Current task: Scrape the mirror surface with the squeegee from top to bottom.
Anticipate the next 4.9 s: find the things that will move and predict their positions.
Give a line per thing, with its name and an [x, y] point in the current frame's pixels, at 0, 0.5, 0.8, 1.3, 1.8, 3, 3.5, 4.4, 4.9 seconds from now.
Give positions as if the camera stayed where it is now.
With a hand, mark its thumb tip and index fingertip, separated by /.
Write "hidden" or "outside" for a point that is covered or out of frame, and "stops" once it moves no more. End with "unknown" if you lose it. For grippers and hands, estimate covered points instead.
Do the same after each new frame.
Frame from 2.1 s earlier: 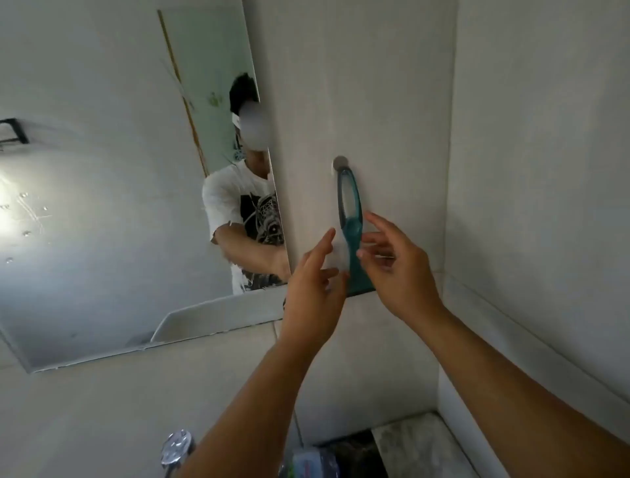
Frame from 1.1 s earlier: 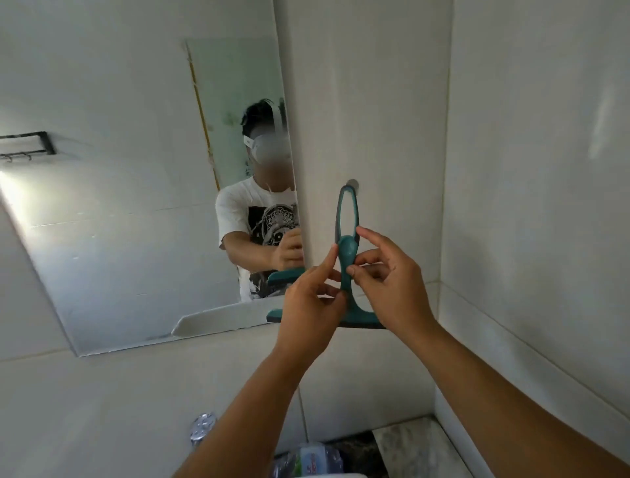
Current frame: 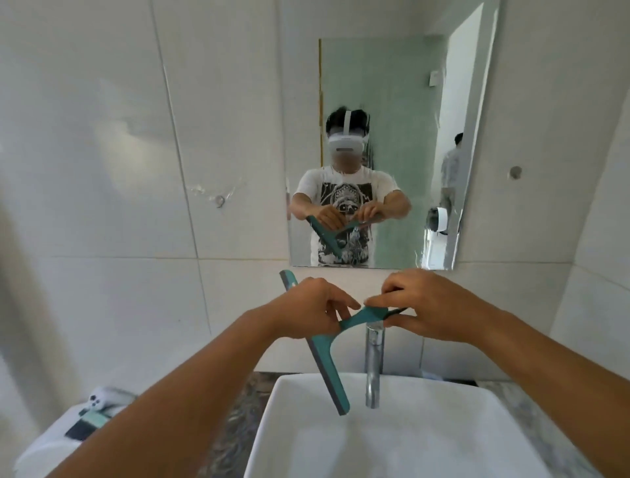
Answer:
teal squeegee: [346, 322] [344, 265] [356, 195] [347, 93] [308, 33] [314, 10] [337, 11] [408, 11] [443, 45]
left hand: [338, 323]/[358, 304] [295, 269]/[299, 237] [280, 236]/[274, 206] [288, 233]/[284, 183] [293, 240]/[285, 188] [293, 239]/[286, 191] stops
right hand: [384, 324]/[364, 305] [383, 283]/[374, 260] [394, 225]/[389, 199] [381, 116]/[377, 87] [347, 41]/[333, 17] [351, 15]/outside [374, 17]/outside [446, 26]/[433, 0] [453, 88]/[463, 57]

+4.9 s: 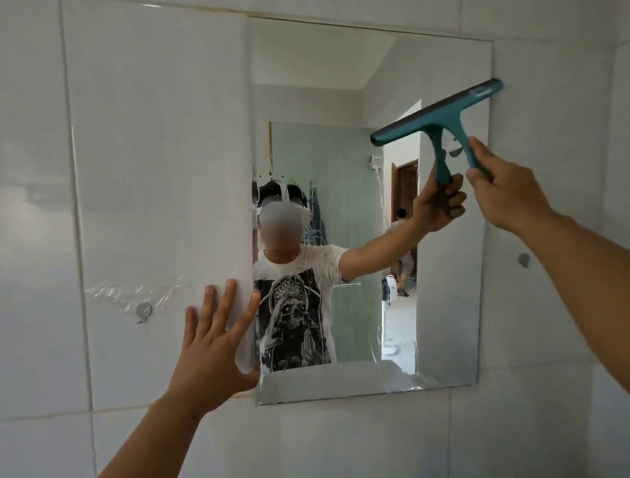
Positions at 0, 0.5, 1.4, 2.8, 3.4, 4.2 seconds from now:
teal squeegee: [452, 122] [445, 153] [345, 181] [382, 223] [465, 236] [360, 316]
right hand: [468, 168]/[472, 137] [435, 189]/[453, 163] [316, 210]/[349, 189] [419, 251]/[401, 215] [490, 282]/[481, 241] [315, 334]/[359, 314]

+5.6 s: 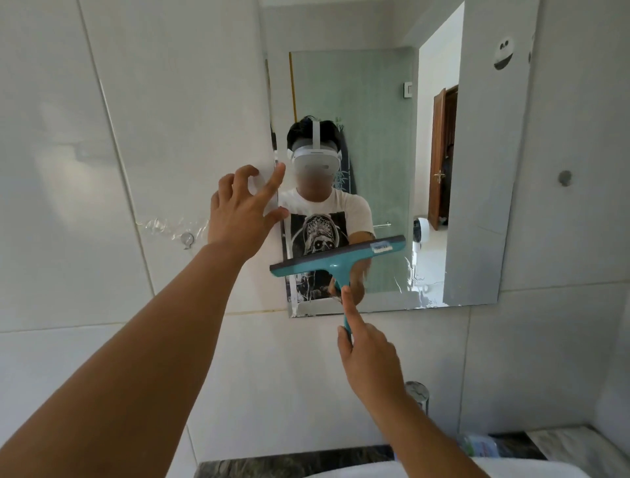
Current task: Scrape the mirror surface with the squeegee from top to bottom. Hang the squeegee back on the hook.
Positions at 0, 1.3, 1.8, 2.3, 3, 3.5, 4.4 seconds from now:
teal squeegee: [342, 274] [484, 308] [402, 323] [329, 345] [319, 403] [340, 407] [440, 379]
left hand: [286, 211]/[278, 167] [287, 210]/[278, 165] [287, 209]/[276, 164] [286, 207]/[275, 164] [307, 313]/[317, 289] [338, 407]/[358, 380] [436, 381]/[417, 326]
right hand: [339, 325]/[354, 287] [471, 343]/[485, 312] [376, 349]/[400, 325] [304, 382]/[328, 350] [334, 440]/[338, 396] [362, 450]/[382, 394] [460, 357]/[463, 310]

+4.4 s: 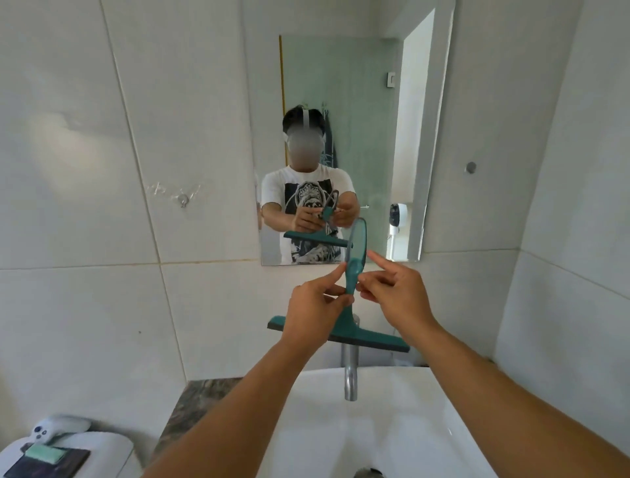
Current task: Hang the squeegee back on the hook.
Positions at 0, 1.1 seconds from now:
teal squeegee: [350, 291] [475, 212]
left hand: [348, 292]/[341, 260] [473, 221]/[467, 193]
right hand: [362, 275]/[369, 249] [481, 202]/[484, 183]

